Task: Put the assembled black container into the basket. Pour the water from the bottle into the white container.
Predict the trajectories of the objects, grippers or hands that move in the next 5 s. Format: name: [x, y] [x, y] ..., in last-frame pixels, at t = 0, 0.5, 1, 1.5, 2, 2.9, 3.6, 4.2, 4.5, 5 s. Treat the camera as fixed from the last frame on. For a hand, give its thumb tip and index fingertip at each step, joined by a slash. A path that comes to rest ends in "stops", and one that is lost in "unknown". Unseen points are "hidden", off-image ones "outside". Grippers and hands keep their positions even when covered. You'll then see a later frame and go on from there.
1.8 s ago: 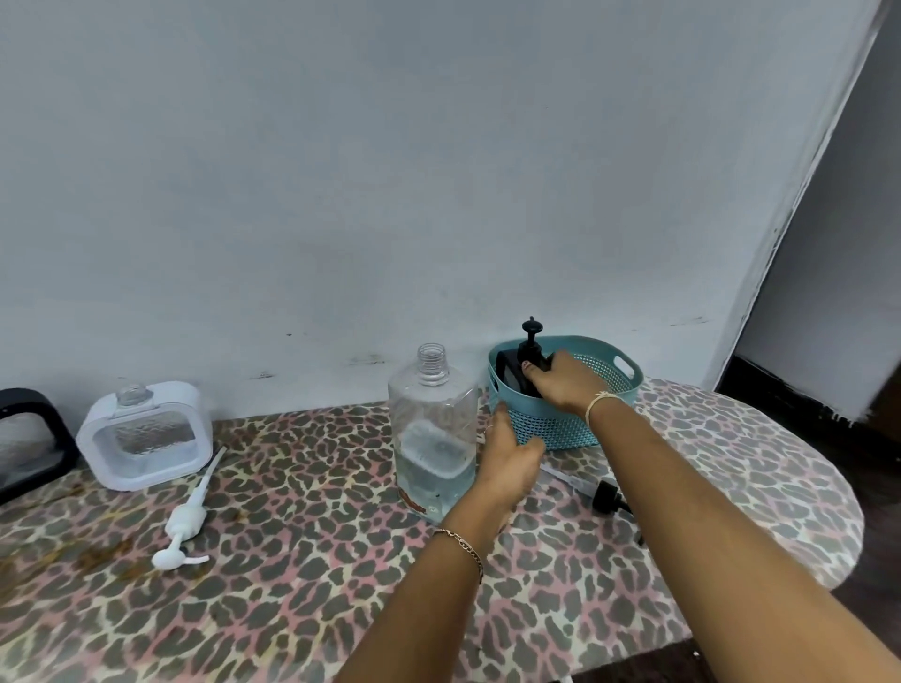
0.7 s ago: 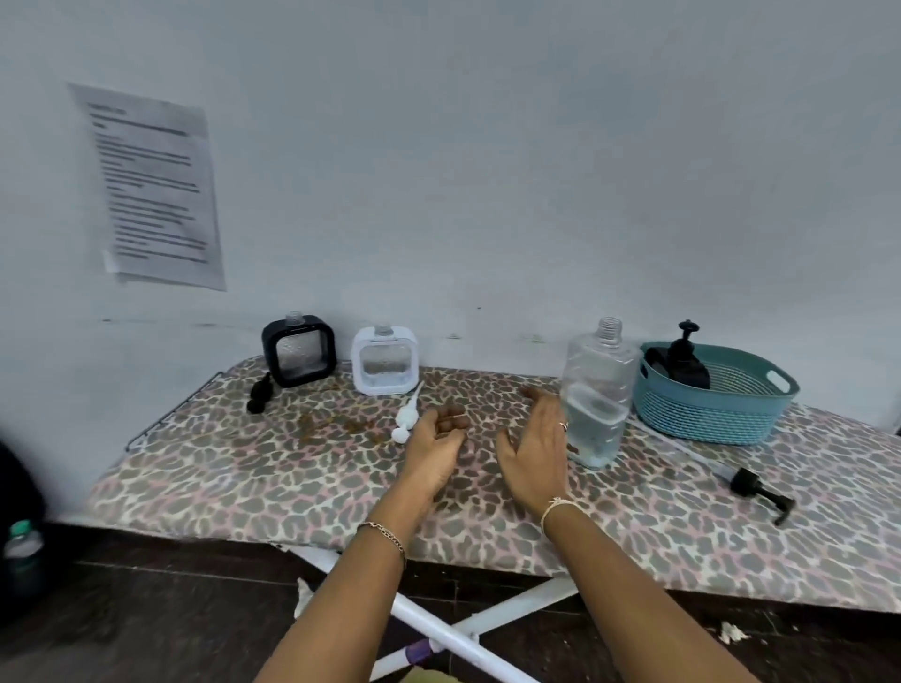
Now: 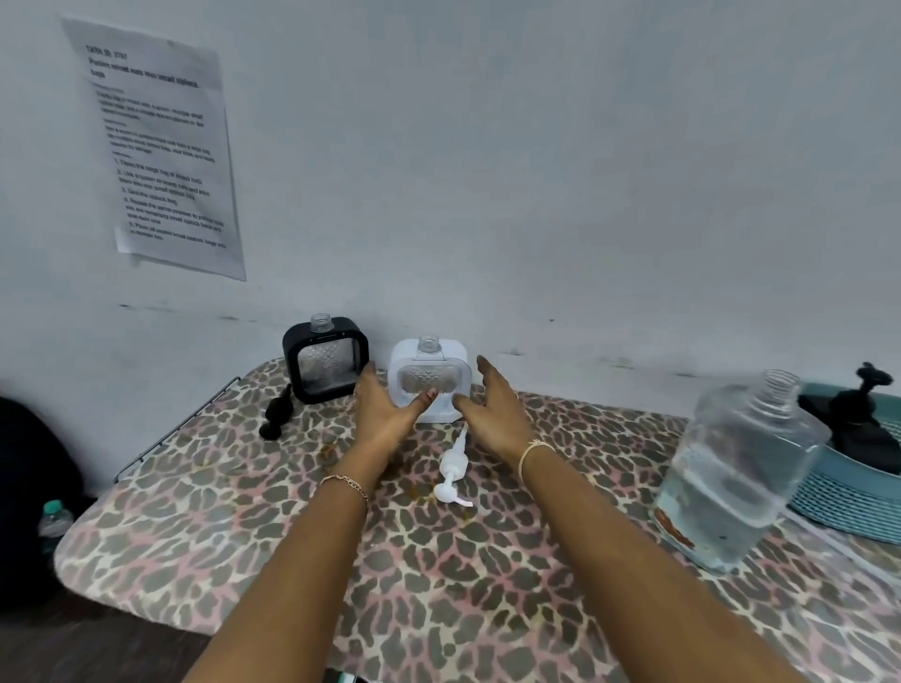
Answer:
white square container: [429, 379] [460, 371] [561, 460] [595, 480] [589, 477] [584, 477] [574, 478] stops
clear plastic bottle: [738, 473] [738, 473] [738, 473] [738, 473] [739, 473] [742, 456] [740, 451] stops
left hand: [441, 387]/[382, 364] [460, 379]/[420, 347] [595, 498]/[520, 427] [625, 513]/[548, 456] [614, 507]/[554, 445] [602, 504]/[553, 441] [593, 512]/[546, 446] stops
right hand: [457, 396]/[482, 356] [482, 365]/[503, 330] [601, 447]/[617, 430] [727, 497]/[778, 507] [677, 479]/[760, 439] [720, 489]/[711, 402] [738, 479]/[698, 395] [731, 472]/[688, 394] stops

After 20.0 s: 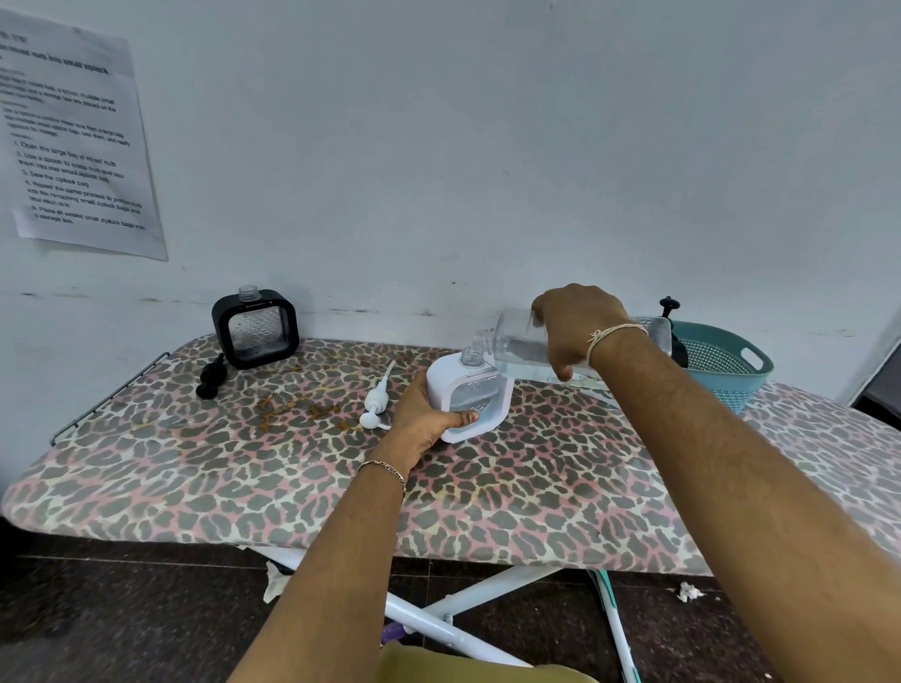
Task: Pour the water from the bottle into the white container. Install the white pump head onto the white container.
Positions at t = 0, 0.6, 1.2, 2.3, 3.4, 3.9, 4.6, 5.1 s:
clear plastic bottle: [574, 345] [575, 351] [570, 387] [602, 370] stops
white pump head: [376, 400] [376, 400] [376, 400] [376, 400] [373, 390] [374, 310] [440, 313] [479, 316]
left hand: [480, 420]/[449, 372] [481, 418]/[448, 371] [480, 417]/[449, 372] [476, 417]/[429, 380] [361, 389]/[351, 391] [351, 304]/[347, 289] [429, 294]/[437, 282] [491, 298]/[488, 281]
right hand: [566, 379]/[544, 328] [566, 383]/[546, 331] [540, 400]/[561, 354] [568, 386]/[653, 362] [434, 421]/[519, 369] [451, 407]/[519, 353] [488, 363]/[499, 324] [474, 328]/[483, 305]

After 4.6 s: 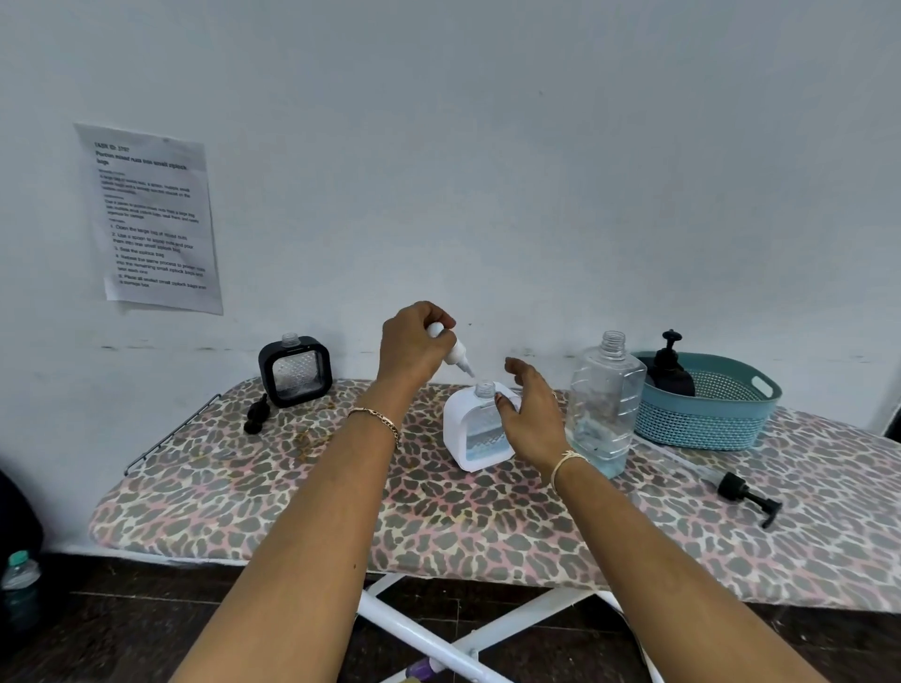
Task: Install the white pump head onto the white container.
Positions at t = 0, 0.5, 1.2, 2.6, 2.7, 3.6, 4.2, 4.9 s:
white pump head: [453, 351] [489, 352] [484, 381] [492, 386] stops
left hand: [443, 334]/[450, 324] [499, 336]/[496, 321] [493, 443]/[471, 395] [490, 447]/[462, 389] [489, 447]/[463, 389] [489, 448]/[466, 392] [488, 451]/[465, 397] [492, 451]/[461, 403]
right hand: [499, 394]/[508, 359] [485, 363]/[493, 343] [480, 383]/[486, 371] [484, 384]/[489, 372] [482, 386]/[495, 373] [481, 386]/[490, 374] [481, 388]/[488, 372] [490, 387]/[493, 378]

